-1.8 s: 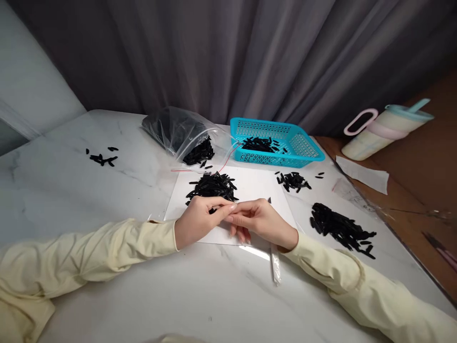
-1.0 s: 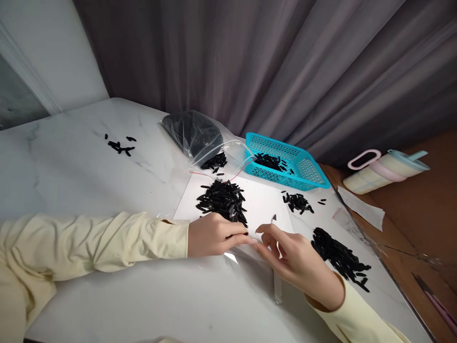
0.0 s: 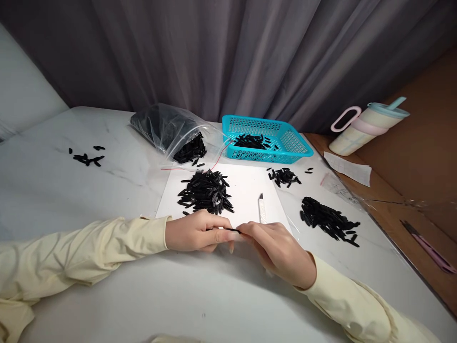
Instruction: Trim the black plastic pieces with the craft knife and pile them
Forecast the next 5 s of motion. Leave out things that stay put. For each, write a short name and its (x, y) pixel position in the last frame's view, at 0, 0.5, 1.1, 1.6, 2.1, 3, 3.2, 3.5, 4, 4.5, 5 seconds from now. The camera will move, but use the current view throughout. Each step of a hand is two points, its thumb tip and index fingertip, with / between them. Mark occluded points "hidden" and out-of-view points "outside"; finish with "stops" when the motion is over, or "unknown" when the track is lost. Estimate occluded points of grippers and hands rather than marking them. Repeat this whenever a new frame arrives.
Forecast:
white craft knife: (264, 221) (264, 221) (275, 238) (275, 196) (311, 179) (305, 215) (327, 222) (328, 233) (328, 240) (322, 247) (277, 269)
small black plastic piece: (233, 230) (236, 225) (237, 223) (236, 223) (236, 224) (234, 223) (235, 221) (235, 220) (236, 220) (235, 218) (233, 213)
left hand: (237, 235)/(231, 250) (233, 222)/(228, 243) (233, 221)/(228, 238) (232, 220)/(227, 238) (232, 220)/(223, 237) (231, 221)/(222, 236) (232, 219)/(225, 234) (231, 220)/(225, 236) (232, 219)/(228, 236) (232, 218)/(229, 235) (230, 213)/(228, 229)
right hand: (250, 233)/(240, 239) (247, 232)/(241, 236) (267, 214)/(256, 200) (283, 189)/(282, 179) (279, 186)/(278, 203) (259, 221)/(262, 225) (260, 224)/(261, 229) (255, 227)/(254, 231) (250, 228)/(250, 233) (249, 227)/(259, 242) (254, 233)/(246, 241)

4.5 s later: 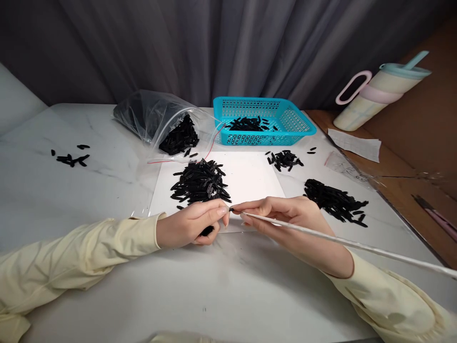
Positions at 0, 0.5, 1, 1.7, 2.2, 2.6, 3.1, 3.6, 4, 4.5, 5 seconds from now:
white craft knife: (328, 237) (276, 262) (316, 251) (324, 217) (325, 219) (322, 217) (323, 217) (326, 221) (326, 222) (326, 249) (271, 262)
handful of black plastic pieces: (206, 231) (205, 226) (206, 224) (206, 224) (206, 225) (206, 225) (206, 225) (206, 225) (206, 225) (207, 224) (206, 221)
right hand: (245, 218)/(257, 233) (252, 223)/(243, 232) (250, 206)/(252, 219) (244, 209)/(256, 221) (241, 211)/(255, 222) (242, 212)/(255, 224) (244, 211)/(255, 222) (243, 212)/(254, 223) (243, 212)/(254, 224) (242, 213)/(246, 225) (252, 220)/(240, 227)

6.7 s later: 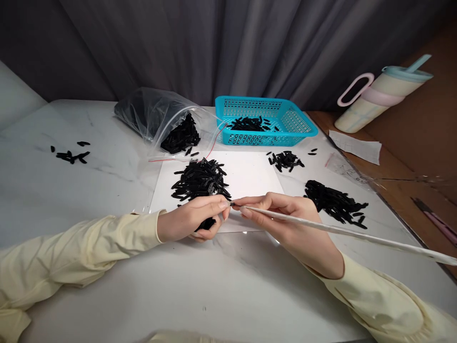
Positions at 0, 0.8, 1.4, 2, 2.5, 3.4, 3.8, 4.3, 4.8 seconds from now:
white craft knife: (334, 230) (322, 216) (290, 192) (273, 188) (239, 187) stops
small black plastic piece: hidden hidden hidden hidden hidden hidden (225, 198) (229, 208) (229, 208)
handful of black plastic pieces: (206, 224) (207, 224) (204, 224) (206, 209) (207, 196) (206, 198) (205, 199) (199, 221) (196, 215)
left hand: (229, 203)/(223, 221) (228, 202)/(223, 220) (232, 206)/(224, 224) (272, 113)/(267, 111) (232, 167)/(234, 186) (230, 177)/(232, 192) (228, 180)/(226, 193) (229, 200)/(220, 234) (222, 204)/(215, 226)
right hand: (244, 212)/(251, 222) (246, 208)/(257, 221) (258, 178)/(249, 177) (275, 173)/(261, 163) (262, 179)/(257, 181) (220, 195)/(228, 217) (230, 195)/(237, 213) (234, 202)/(243, 223) (235, 203)/(243, 222)

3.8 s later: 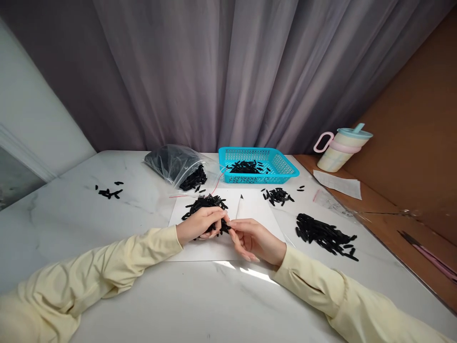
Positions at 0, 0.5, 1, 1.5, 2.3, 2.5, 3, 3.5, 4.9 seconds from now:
handful of black plastic pieces: (211, 228) (205, 244) (204, 239) stops
left hand: (228, 212)/(227, 223) (229, 228)/(222, 256) (224, 231)/(218, 248) (224, 230)/(219, 245) stops
right hand: (229, 224)/(235, 239) (233, 230)/(240, 247) (233, 230)/(240, 246) (234, 230)/(238, 247) (233, 230)/(237, 245) stops

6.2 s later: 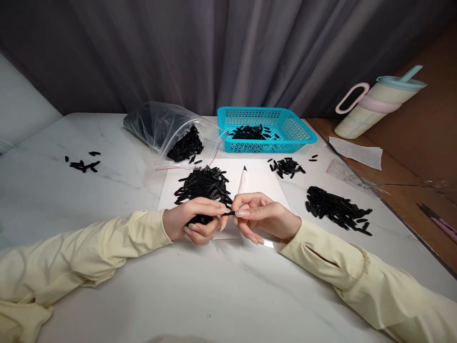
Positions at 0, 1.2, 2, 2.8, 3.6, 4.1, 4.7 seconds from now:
small black plastic piece: (230, 212) (227, 210) (231, 201) (230, 199) (231, 202) (231, 203) (236, 198)
handful of black plastic pieces: (201, 219) (200, 216) (202, 212) (199, 208) (199, 208) (200, 209) (203, 207)
left hand: (225, 212)/(220, 227) (224, 208)/(221, 219) (225, 204)/(230, 208) (220, 201)/(230, 210) (222, 204)/(222, 212) (223, 205)/(224, 213) (224, 198)/(236, 209)
right hand: (239, 213)/(238, 219) (234, 211)/(233, 208) (234, 209)/(216, 197) (235, 205)/(216, 198) (234, 209)/(216, 194) (233, 209)/(217, 194) (246, 200)/(234, 198)

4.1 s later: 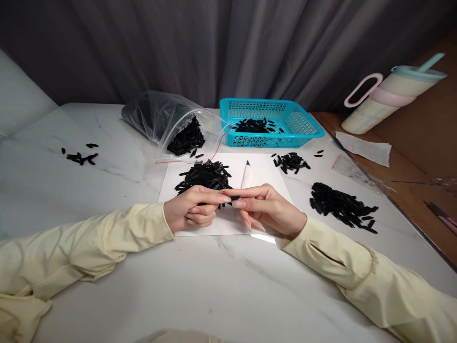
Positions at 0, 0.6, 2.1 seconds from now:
left hand: (226, 200)/(227, 209) (227, 193)/(239, 205) (252, 214)/(250, 202)
right hand: (237, 205)/(219, 189) (250, 196)/(237, 193) (236, 179)/(221, 179)

